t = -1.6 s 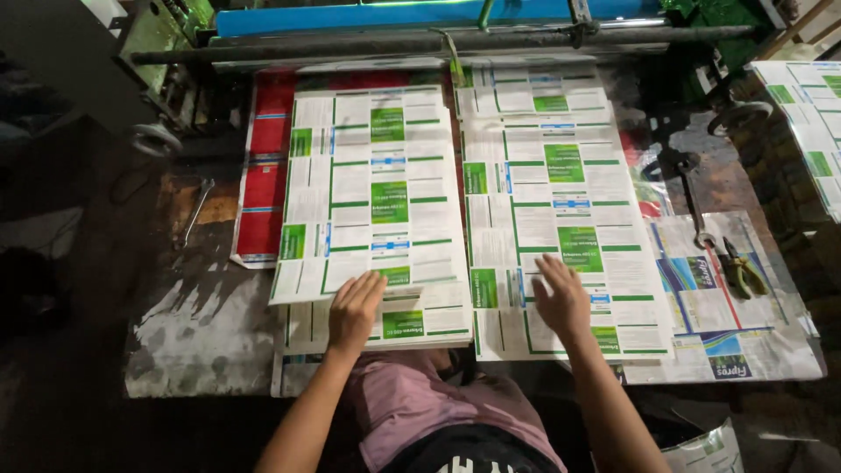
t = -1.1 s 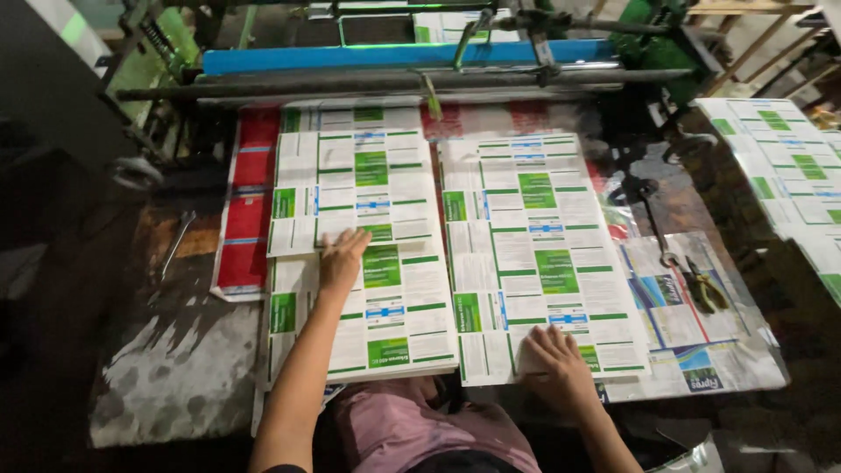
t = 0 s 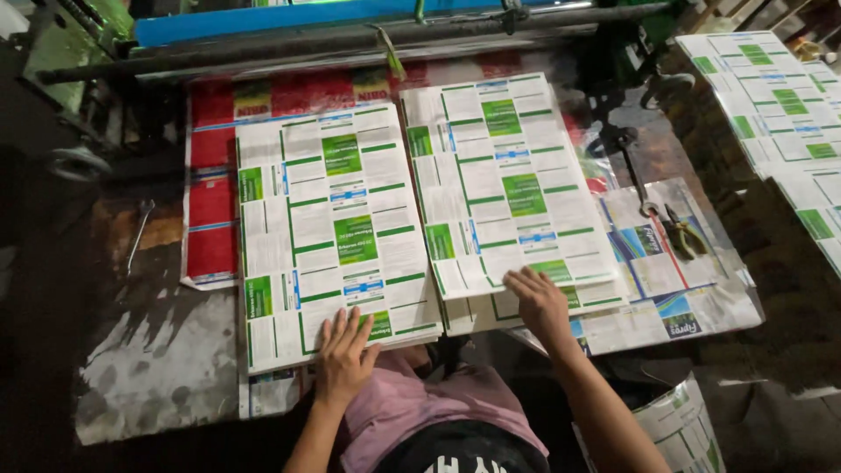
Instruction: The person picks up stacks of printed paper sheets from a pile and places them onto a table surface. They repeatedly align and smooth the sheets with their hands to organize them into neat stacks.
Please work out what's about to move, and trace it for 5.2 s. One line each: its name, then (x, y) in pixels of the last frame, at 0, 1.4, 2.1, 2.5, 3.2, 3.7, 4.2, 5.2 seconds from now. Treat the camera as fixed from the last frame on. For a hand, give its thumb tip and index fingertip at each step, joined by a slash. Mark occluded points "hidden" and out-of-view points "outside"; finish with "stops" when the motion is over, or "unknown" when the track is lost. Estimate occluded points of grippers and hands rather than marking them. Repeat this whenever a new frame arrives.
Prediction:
green and white printed sheet: (507, 181) outside outside outside hidden hidden hidden hidden
green and white printed sheet: (336, 230) (330, 205) (319, 129) outside outside outside hidden hidden
green and white printed sheet: (506, 311) (506, 311) (506, 311) (506, 311) (506, 311) (535, 199) (523, 197) (504, 127)
left hand: (380, 342)/(373, 316) (349, 303)/(359, 290) (331, 208)/(349, 191) (363, 241)/(365, 220) (380, 330)/(373, 300) (377, 328)/(371, 300) (381, 333)/(371, 303) (366, 335)/(367, 324)
right hand: (527, 293)/(504, 278) (516, 255)/(519, 232) (515, 332)/(521, 297) (514, 326)/(519, 303) (526, 331)/(513, 312) (548, 279)/(547, 275) (536, 315)/(516, 298) (514, 220)/(494, 206)

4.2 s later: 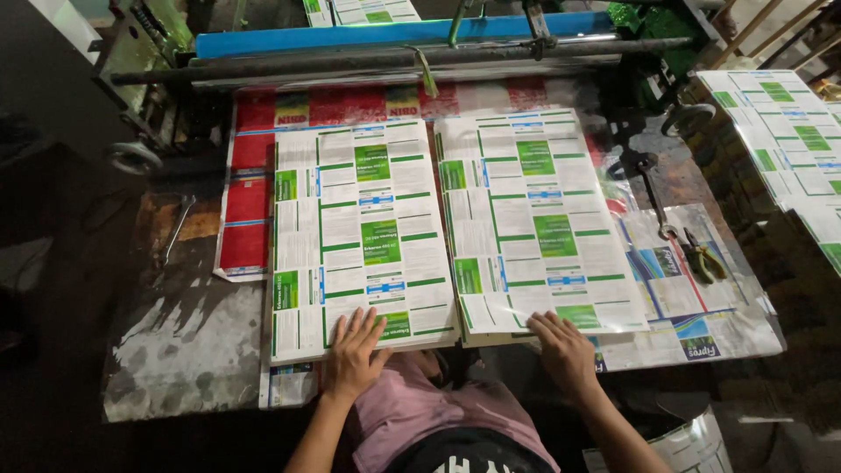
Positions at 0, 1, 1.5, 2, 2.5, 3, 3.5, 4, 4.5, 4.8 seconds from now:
green and white printed sheet: (539, 221) (523, 153) (511, 117) (511, 117) (511, 117) hidden hidden hidden hidden hidden
green and white printed sheet: (361, 234) (346, 233) (375, 224) (431, 194) (371, 211) (343, 187) (370, 112) (370, 112) (370, 112) hidden
green and white printed sheet: hidden (544, 222) (544, 222) (544, 222) (544, 222) (544, 222) (540, 231) (543, 220) (547, 216) (522, 208)
green and white printed sheet: hidden hidden hidden hidden (380, 319) (380, 319) (380, 319) (380, 319) (359, 241) (356, 244)
left hand: (394, 346)/(386, 316) (379, 348)/(380, 337) (370, 341)/(375, 338) (340, 278)/(347, 273) (372, 299)/(386, 289) (366, 255)/(381, 247) (392, 300)/(400, 283) (384, 352)/(389, 325) (375, 344)/(380, 335) (378, 345)/(380, 345)
right hand: (549, 338)/(529, 319) (529, 243)/(510, 228) (517, 232)/(512, 211) (518, 253)/(523, 230) (522, 322)/(522, 295) (515, 350)/(520, 317) (540, 339)/(530, 337) (538, 330)/(538, 331) (555, 312)/(542, 308) (535, 303)/(518, 297)

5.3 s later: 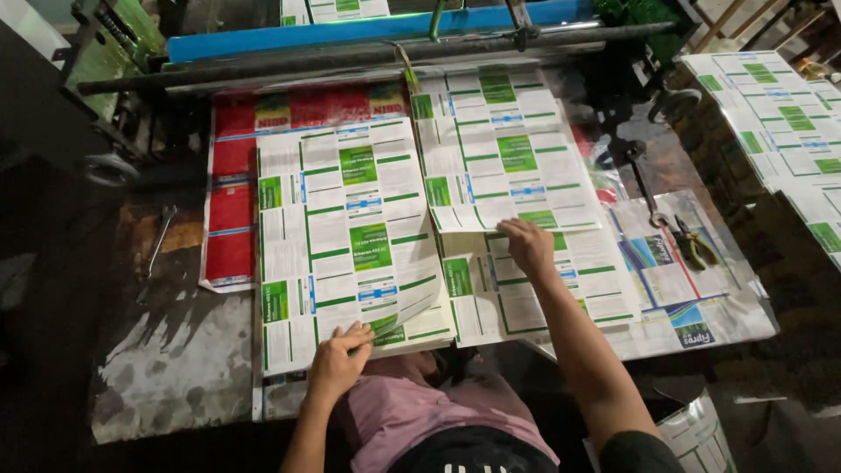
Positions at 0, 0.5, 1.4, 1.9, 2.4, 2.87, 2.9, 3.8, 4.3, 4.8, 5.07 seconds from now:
green and white printed sheet: (503, 151) (486, 116) (486, 116) hidden hidden hidden hidden hidden hidden hidden hidden
green and white printed sheet: (350, 239) (346, 244) (340, 167) (336, 11) (336, 11) (336, 11) (336, 11) hidden hidden hidden hidden
green and white printed sheet: (539, 286) (539, 286) (539, 286) (528, 228) (551, 199) (526, 190) (524, 186) (455, 1) (455, 1) (455, 1) hidden
green and white printed sheet: hidden hidden (355, 234) (355, 234) (355, 234) (355, 234) (355, 234) (344, 222) (349, 200) (349, 162) (348, 121)
left hand: (369, 348)/(374, 333) (341, 336)/(356, 328) (348, 239)/(358, 228) (394, 323)/(389, 292) (381, 345)/(380, 320) (379, 347)/(379, 319) (379, 347)/(379, 319) (353, 310)/(357, 300) (356, 295)/(363, 280) (355, 236)/(363, 219) (373, 238)/(370, 213)
right hand: (513, 227)/(495, 227) (502, 243)/(490, 216) (520, 342)/(519, 309) (529, 322)/(519, 311) (571, 285)/(548, 275) (521, 293)/(504, 280) (521, 287)/(502, 276) (498, 212)/(494, 196) (520, 292)/(519, 282) (518, 350)/(523, 320) (522, 343)/(523, 317)

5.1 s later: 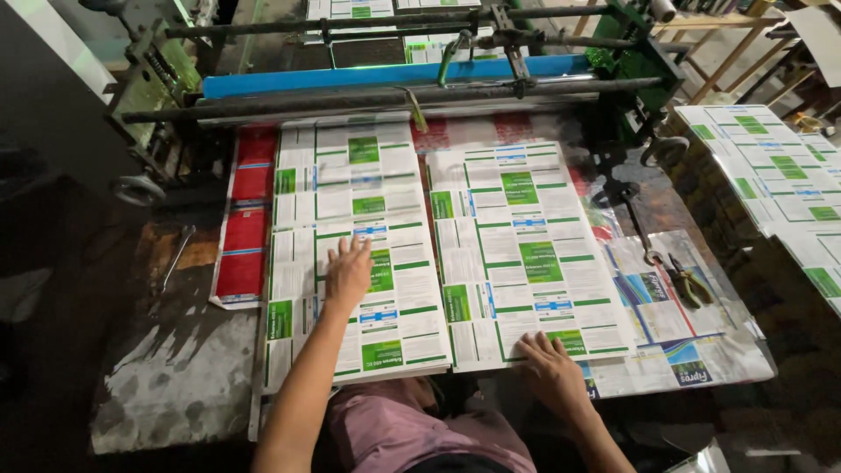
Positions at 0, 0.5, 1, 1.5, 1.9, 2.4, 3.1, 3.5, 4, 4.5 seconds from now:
green and white printed sheet: (526, 252) (526, 252) (526, 246) (525, 232) (509, 203) (497, 165) (484, 111) (484, 111) hidden hidden
green and white printed sheet: (360, 289) (360, 289) (360, 289) (357, 261) (353, 268) (350, 266) (346, 230) (331, 218) (338, 165) (344, 144)
left hand: (372, 261)/(370, 236) (384, 375)/(377, 339) (380, 374)/(378, 345) (364, 357)/(367, 354) (363, 379)/(367, 369) (355, 376)/(359, 363) (322, 346)/(344, 325) (323, 309)/(341, 300) (342, 247)/(352, 238) (376, 366)/(376, 341)
right hand: (517, 369)/(518, 343) (524, 368)/(514, 344) (536, 348)/(527, 350) (535, 333)/(516, 321) (516, 293)/(500, 290) (499, 252)/(489, 239) (503, 305)/(504, 285) (505, 346)/(510, 327) (508, 373)/(509, 332) (517, 362)/(513, 347)

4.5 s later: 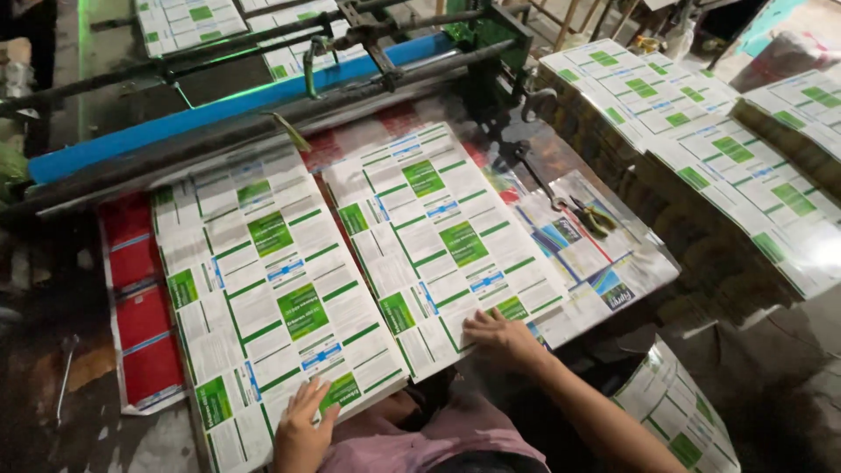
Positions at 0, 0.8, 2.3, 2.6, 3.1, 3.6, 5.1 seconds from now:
green and white printed sheet: (447, 239) (445, 233) (398, 179) (364, 136) (364, 136) (364, 136) hidden
green and white printed sheet: (282, 313) (282, 313) (282, 313) (276, 313) (268, 299) (230, 247) (178, 100)
green and white printed sheet: hidden hidden (460, 287) (460, 287) (460, 287) (460, 287) (420, 254)
left hand: (338, 407)/(329, 382) (336, 403)/(333, 387) (327, 422)/(333, 419) (312, 406)/(318, 409) (292, 403)/(308, 389) (254, 338)/(270, 318) (324, 423)/(318, 395)
right hand: (472, 350)/(463, 337) (473, 336)/(463, 318) (430, 266)/(411, 256) (424, 246)/(413, 230) (439, 289)/(436, 274) (479, 363)/(476, 344) (480, 322)/(473, 329)

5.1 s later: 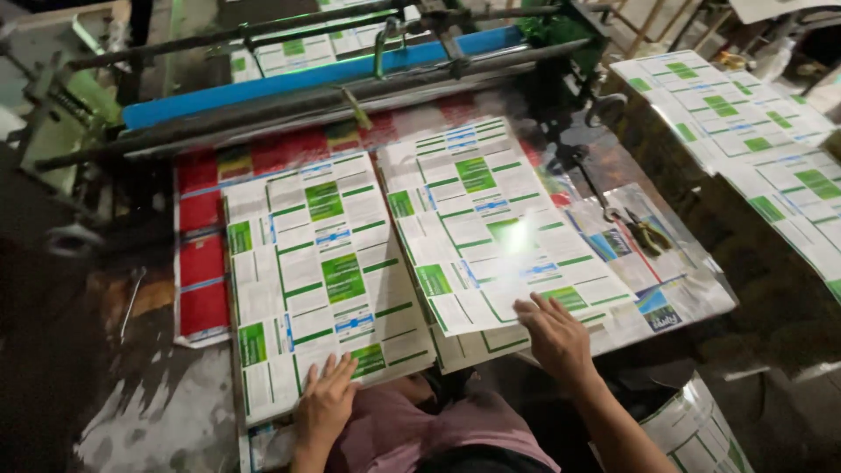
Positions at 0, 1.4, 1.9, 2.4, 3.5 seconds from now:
green and white printed sheet: (499, 234) (443, 107) (443, 107) hidden hidden
green and white printed sheet: (325, 276) (325, 276) (324, 263) (303, 278) (301, 173)
left hand: (359, 385)/(357, 358) (356, 394)/(348, 366) (337, 364)/(344, 362) (313, 371)/(325, 361) (351, 278)/(347, 257)
right hand: (530, 319)/(521, 324) (464, 218)/(463, 211) (479, 262)/(481, 248) (498, 299)/(504, 280) (522, 378)/(505, 351)

